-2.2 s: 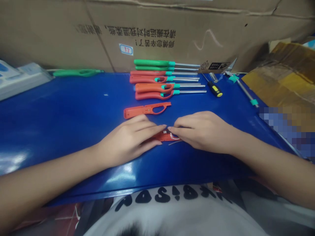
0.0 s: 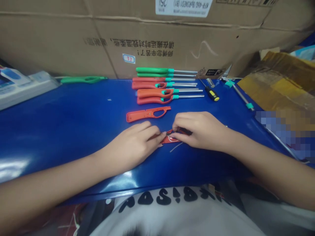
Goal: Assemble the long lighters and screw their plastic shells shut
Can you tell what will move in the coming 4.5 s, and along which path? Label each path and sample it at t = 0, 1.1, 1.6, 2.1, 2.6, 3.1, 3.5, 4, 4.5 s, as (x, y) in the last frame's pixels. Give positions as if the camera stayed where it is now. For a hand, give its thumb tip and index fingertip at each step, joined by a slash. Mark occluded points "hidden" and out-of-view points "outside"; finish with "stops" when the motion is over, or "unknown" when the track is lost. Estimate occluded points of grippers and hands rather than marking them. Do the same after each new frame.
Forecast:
open red lighter shell with metal nozzle and wires: (168, 138) (164, 133) (163, 130) stops
left hand: (161, 146)/(165, 138) (153, 138)/(158, 133) (153, 137)/(157, 134) (152, 135)/(159, 133) (153, 135)/(160, 132) (153, 135)/(159, 132) (154, 136)/(159, 132) (154, 137)/(163, 132) (153, 138)/(165, 135)
right hand: (173, 135)/(178, 134) (190, 130)/(187, 132) (190, 130)/(189, 134) (186, 137)/(186, 140) (190, 133)/(190, 137) (194, 132)/(192, 136) (195, 132)/(194, 138) (180, 130)/(182, 131) (178, 133)/(172, 134)

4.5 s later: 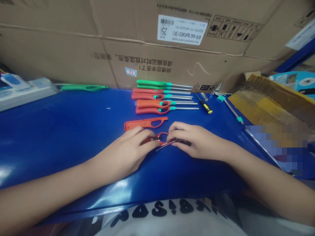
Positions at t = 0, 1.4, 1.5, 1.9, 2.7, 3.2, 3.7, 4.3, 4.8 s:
clear lighter gas tank: (204, 96) hidden hidden (207, 101) (182, 106) (179, 115) (187, 114) stops
right hand: (175, 144)/(168, 144) (203, 99)/(197, 94) (206, 97)/(200, 95) (209, 104)/(209, 102) (185, 112)/(188, 110) (185, 120)/(186, 119) (215, 94)/(216, 93) stops

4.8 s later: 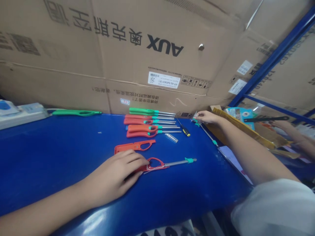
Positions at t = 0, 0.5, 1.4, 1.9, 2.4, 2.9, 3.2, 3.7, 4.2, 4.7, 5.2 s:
open red lighter shell with metal nozzle and wires: (153, 165) (153, 165) (153, 165) (153, 165) (149, 167) (145, 167) (146, 169) (150, 167) (148, 169) (146, 169) (145, 169)
teal plastic trigger: hidden hidden (194, 123) (163, 141) (143, 161) (142, 157) (145, 163) (157, 162) (154, 164) (152, 164) (152, 166)
left hand: (140, 171)/(150, 169) (141, 171)/(150, 169) (141, 170)/(151, 168) (146, 170)/(149, 152) (142, 168)/(142, 167) (143, 165)/(142, 160) (142, 168)/(148, 160) (143, 172)/(149, 159) (142, 173)/(147, 164) stops
right hand: (193, 120)/(194, 119) (192, 122)/(191, 121) (192, 125)/(192, 124) (162, 137)/(164, 136) (156, 163)/(151, 160) (155, 171)/(152, 173) (150, 173)/(149, 165) (162, 163)/(164, 164) (160, 166)/(161, 167) (160, 163)/(160, 166) (161, 165)/(161, 169)

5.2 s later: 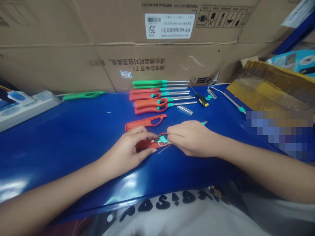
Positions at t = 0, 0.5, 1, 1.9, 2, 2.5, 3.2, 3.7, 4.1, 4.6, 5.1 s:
open red lighter shell with metal nozzle and wires: (157, 144) (157, 143) (157, 143) (159, 143) (160, 141) (162, 137) (160, 138) (162, 139) (162, 139) (162, 139) (159, 140)
clear lighter gas tank: (185, 110) (185, 110) (185, 110) (185, 110) (185, 110) (183, 110) (146, 133) (148, 141) (148, 142) (150, 143) (146, 137)
left hand: (155, 148)/(158, 138) (156, 147)/(159, 138) (156, 148)/(159, 138) (155, 148)/(164, 137) (155, 149)/(164, 139) (154, 145)/(163, 133) (152, 127)/(155, 133) (157, 134)/(155, 143) (158, 138)/(155, 147) (159, 141)/(160, 143) (152, 132)/(158, 136)
right hand: (173, 139)/(173, 142) (174, 139)/(172, 142) (174, 141)/(173, 143) (176, 141)/(172, 143) (174, 139)/(171, 140) (186, 112)/(189, 112) (180, 132)/(179, 132) (183, 135)/(186, 139) (183, 135)/(190, 140) (179, 137)/(186, 139) (176, 146)/(170, 141)

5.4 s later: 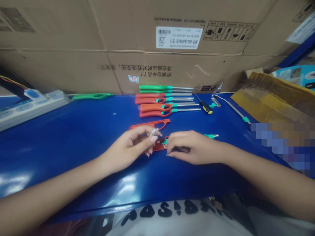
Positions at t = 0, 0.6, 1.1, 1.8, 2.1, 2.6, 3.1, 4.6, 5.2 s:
clear lighter gas tank: (152, 134) (157, 144) (157, 145) (159, 147) (155, 149) (157, 152) (162, 164) (155, 147) (155, 142)
left hand: (161, 138)/(160, 138) (163, 147)/(163, 145) (163, 150)/(163, 145) (165, 151)/(160, 139) (165, 153)/(160, 141) (163, 156)/(165, 147) (166, 171)/(176, 159) (162, 153)/(164, 143) (159, 142)/(162, 136)
right hand: (172, 155)/(169, 158) (169, 147)/(164, 147) (169, 146)/(164, 146) (168, 148)/(166, 144) (170, 148)/(167, 149) (173, 151)/(171, 152) (171, 173)/(173, 172) (169, 150)/(170, 151) (176, 155)/(173, 157)

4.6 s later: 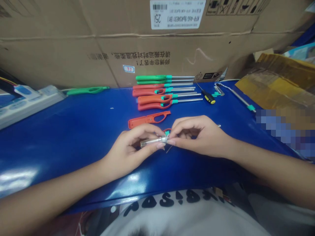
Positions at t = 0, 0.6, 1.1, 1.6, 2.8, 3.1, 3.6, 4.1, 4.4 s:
clear lighter gas tank: (154, 141) (154, 136) (155, 135) (157, 138) (155, 141) (154, 140) stops
left hand: (161, 146)/(163, 136) (158, 136)/(161, 128) (160, 134)/(161, 137) (163, 140)/(164, 140) (166, 145)/(164, 141) (166, 142)/(164, 140) (166, 142)/(165, 140) (165, 140)/(164, 137) (164, 142)/(163, 137)
right hand: (169, 143)/(170, 144) (177, 147)/(173, 149) (175, 142)/(165, 143) (171, 138)/(166, 140) (169, 140)/(170, 143) (171, 139)/(169, 139) (170, 137)/(170, 139) (169, 136)/(170, 139) (169, 136)/(166, 138)

